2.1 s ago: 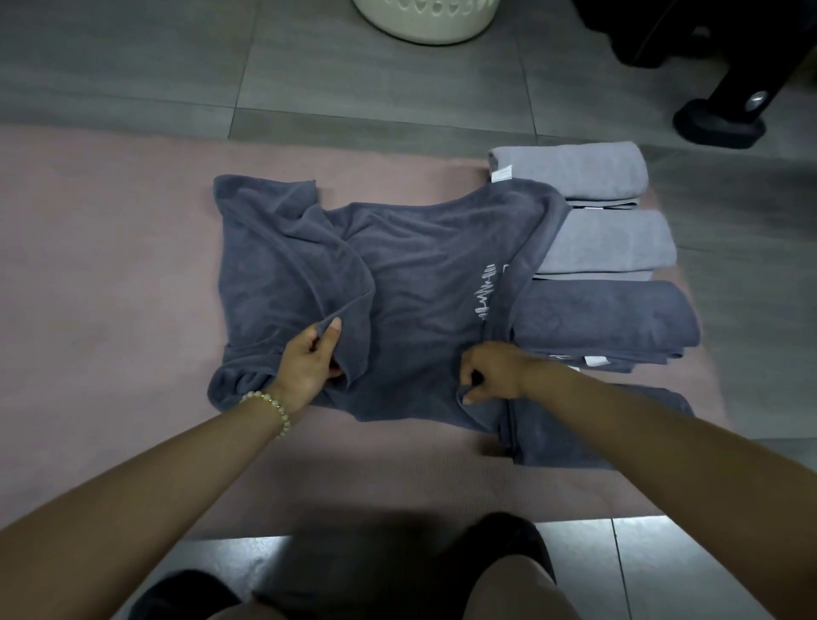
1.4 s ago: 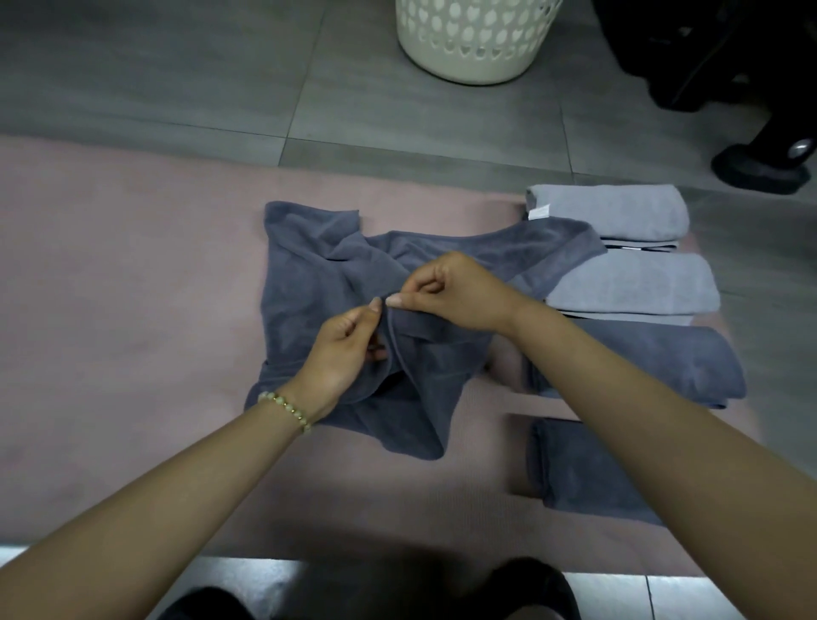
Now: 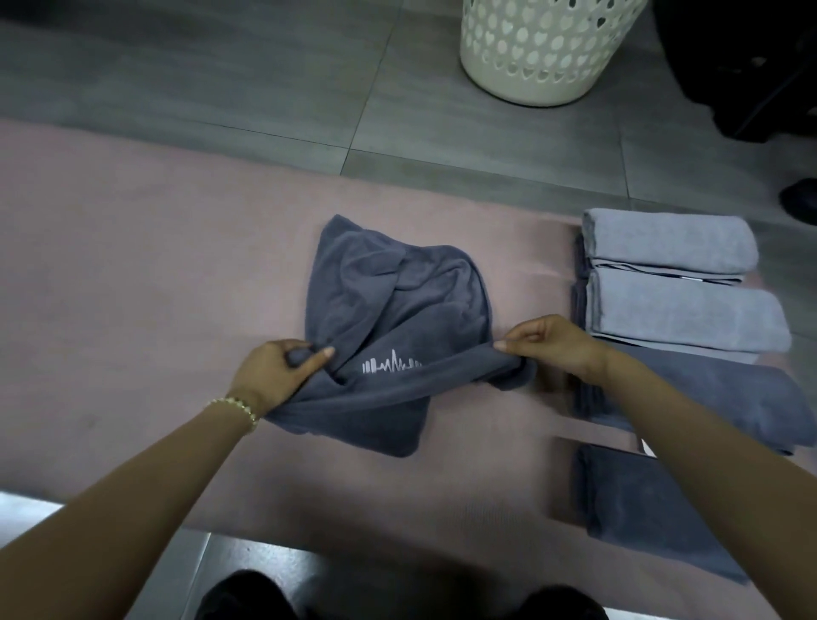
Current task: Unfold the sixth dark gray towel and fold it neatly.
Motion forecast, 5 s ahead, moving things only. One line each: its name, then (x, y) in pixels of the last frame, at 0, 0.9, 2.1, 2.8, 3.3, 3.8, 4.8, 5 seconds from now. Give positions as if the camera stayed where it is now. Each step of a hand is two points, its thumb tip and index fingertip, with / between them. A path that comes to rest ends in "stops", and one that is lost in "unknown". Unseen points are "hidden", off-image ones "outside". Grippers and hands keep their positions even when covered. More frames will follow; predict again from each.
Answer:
dark gray towel with logo: (396, 332) (396, 339) (404, 275) hidden hidden hidden (455, 193) (408, 369)
left hand: (332, 351)/(316, 353) (384, 311)/(368, 278) (440, 147)/(440, 207) unknown
right hand: (495, 346)/(495, 348) (437, 347)/(443, 342) (460, 166)/(457, 163) unknown

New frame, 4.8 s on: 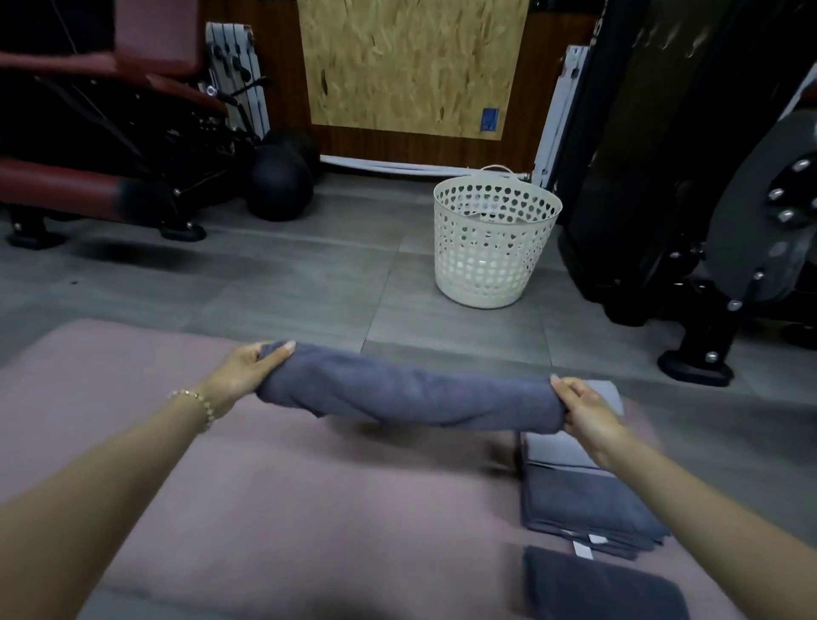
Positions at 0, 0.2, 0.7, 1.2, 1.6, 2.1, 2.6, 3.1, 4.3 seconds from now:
dark gray towel with logo: (411, 394) (399, 471) (396, 502) (396, 508) (394, 509) (395, 503) (396, 486) (396, 486) (403, 481)
left hand: (290, 346)/(293, 363) (304, 428)/(303, 443) (311, 466)/(307, 466) (322, 442)/(322, 452) (312, 435)/(310, 436) (338, 479)/(326, 471) (322, 428)/(322, 424) (311, 483)/(309, 496) (368, 463)/(359, 439)
right hand: (552, 379)/(548, 391) (517, 457)/(519, 470) (484, 468)/(486, 477) (469, 448)/(475, 462) (476, 443)/(475, 451) (449, 486)/(462, 475) (465, 436)/(469, 437) (472, 494)/(480, 507) (432, 486)/(435, 473)

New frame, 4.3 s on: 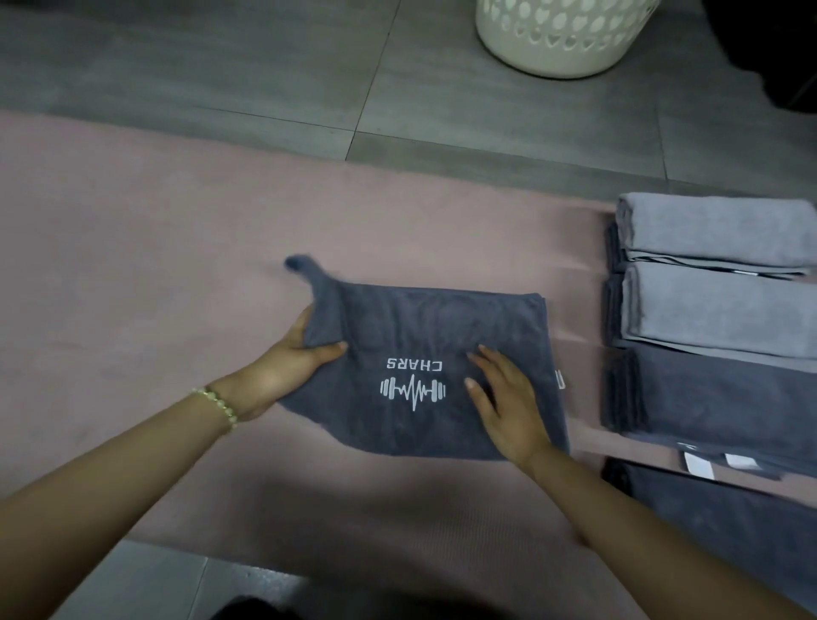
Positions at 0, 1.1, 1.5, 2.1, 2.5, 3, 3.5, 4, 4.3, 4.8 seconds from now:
dark gray towel with logo: (421, 368) (487, 379) (485, 381) (441, 337) (396, 306) (432, 362) (430, 358) (425, 404) stops
left hand: (358, 344)/(341, 300) (492, 327)/(472, 283) (488, 335)/(475, 311) (455, 307)/(447, 321) (342, 278)/(356, 283) (384, 419)/(375, 355) (404, 435)/(415, 373) (405, 401)/(379, 419) (363, 395)/(370, 393) (344, 361)/(358, 375)
right hand: (469, 375)/(471, 349) (542, 365)/(553, 376) (541, 365)/(556, 379) (499, 365)/(478, 388) (481, 306)/(470, 300) (491, 391)/(504, 356) (445, 440)/(440, 376) (444, 414)/(462, 431) (454, 399)/(454, 411) (488, 384)/(494, 388)

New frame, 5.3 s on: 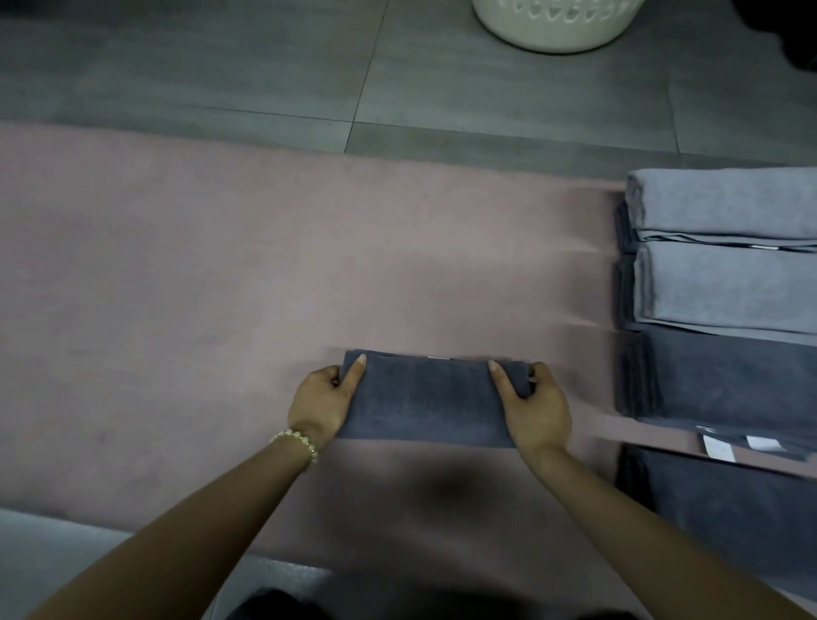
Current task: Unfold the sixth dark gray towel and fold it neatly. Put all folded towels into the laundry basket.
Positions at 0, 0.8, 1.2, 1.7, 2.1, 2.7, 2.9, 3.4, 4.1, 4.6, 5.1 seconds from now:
dark gray towel with logo: (431, 400) (425, 399) (409, 411) (520, 422) (632, 474) outside (796, 537) (810, 546) outside outside (604, 281)
left hand: (362, 355)/(348, 395) (373, 391)/(371, 406) (407, 362)/(419, 369) (554, 371)/(555, 360) (695, 412)/(704, 440) outside/(749, 509) (740, 520)/(729, 500) outside/(731, 480) outside/(806, 516) outside (617, 272)/(585, 266)
right hand: (496, 364)/(516, 381) (407, 363)/(421, 366) (413, 356)/(433, 386) (532, 313)/(544, 260) (715, 367)/(691, 374) outside outside outside outside/(781, 547) outside (627, 255)/(582, 262)

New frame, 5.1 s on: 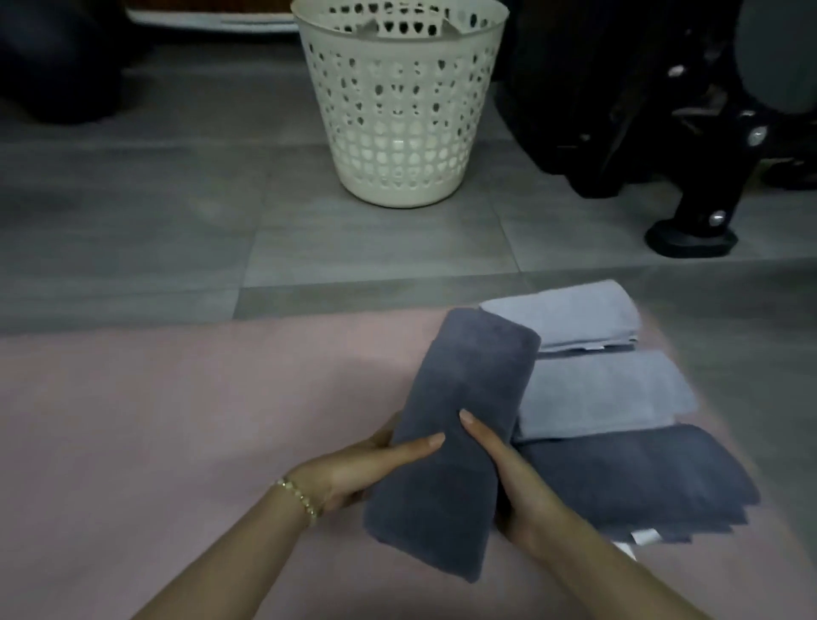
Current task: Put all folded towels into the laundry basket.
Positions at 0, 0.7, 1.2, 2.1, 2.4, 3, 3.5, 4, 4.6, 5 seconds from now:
dark gray towel with logo: (451, 437) hidden outside outside outside (416, 62) (418, 134) (413, 143) (428, 139) (428, 139)

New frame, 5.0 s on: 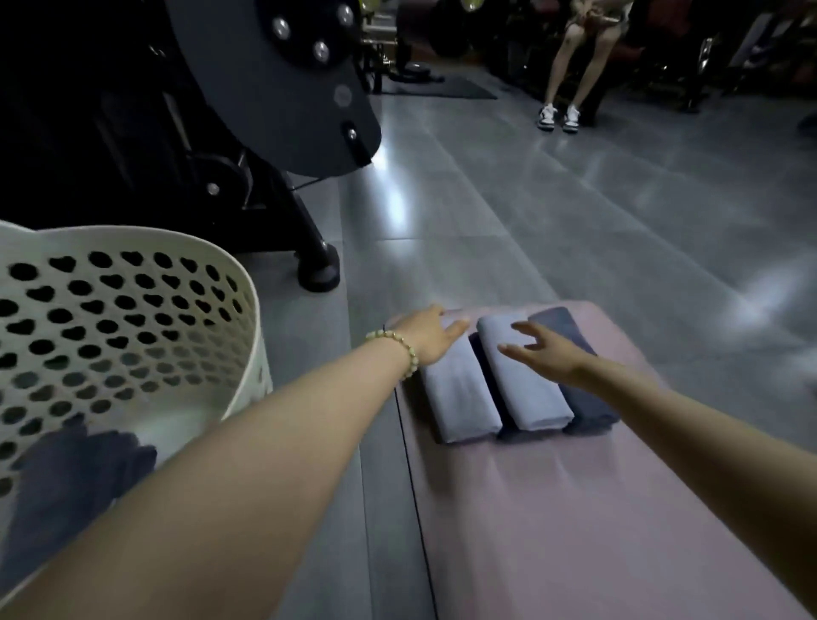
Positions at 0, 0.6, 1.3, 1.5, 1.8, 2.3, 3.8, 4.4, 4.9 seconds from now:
light gray and dark towel stack: (457, 387) (452, 380) (449, 365) (457, 306) (375, 186) (43, 339) (164, 497) stops
left hand: (467, 319)/(439, 313) (440, 378)/(423, 386) (452, 339)/(432, 365) (458, 271)/(444, 298) (348, 137)/(357, 200) outside outside (262, 205)/(254, 187) (447, 341)/(429, 323)
right hand: (497, 346)/(511, 325) (454, 358)/(456, 370) (452, 347)/(436, 364) (461, 286)/(440, 303) (367, 145)/(354, 181) outside/(56, 334) (117, 388)/(154, 375) (362, 227)/(378, 205) (521, 355)/(536, 345)

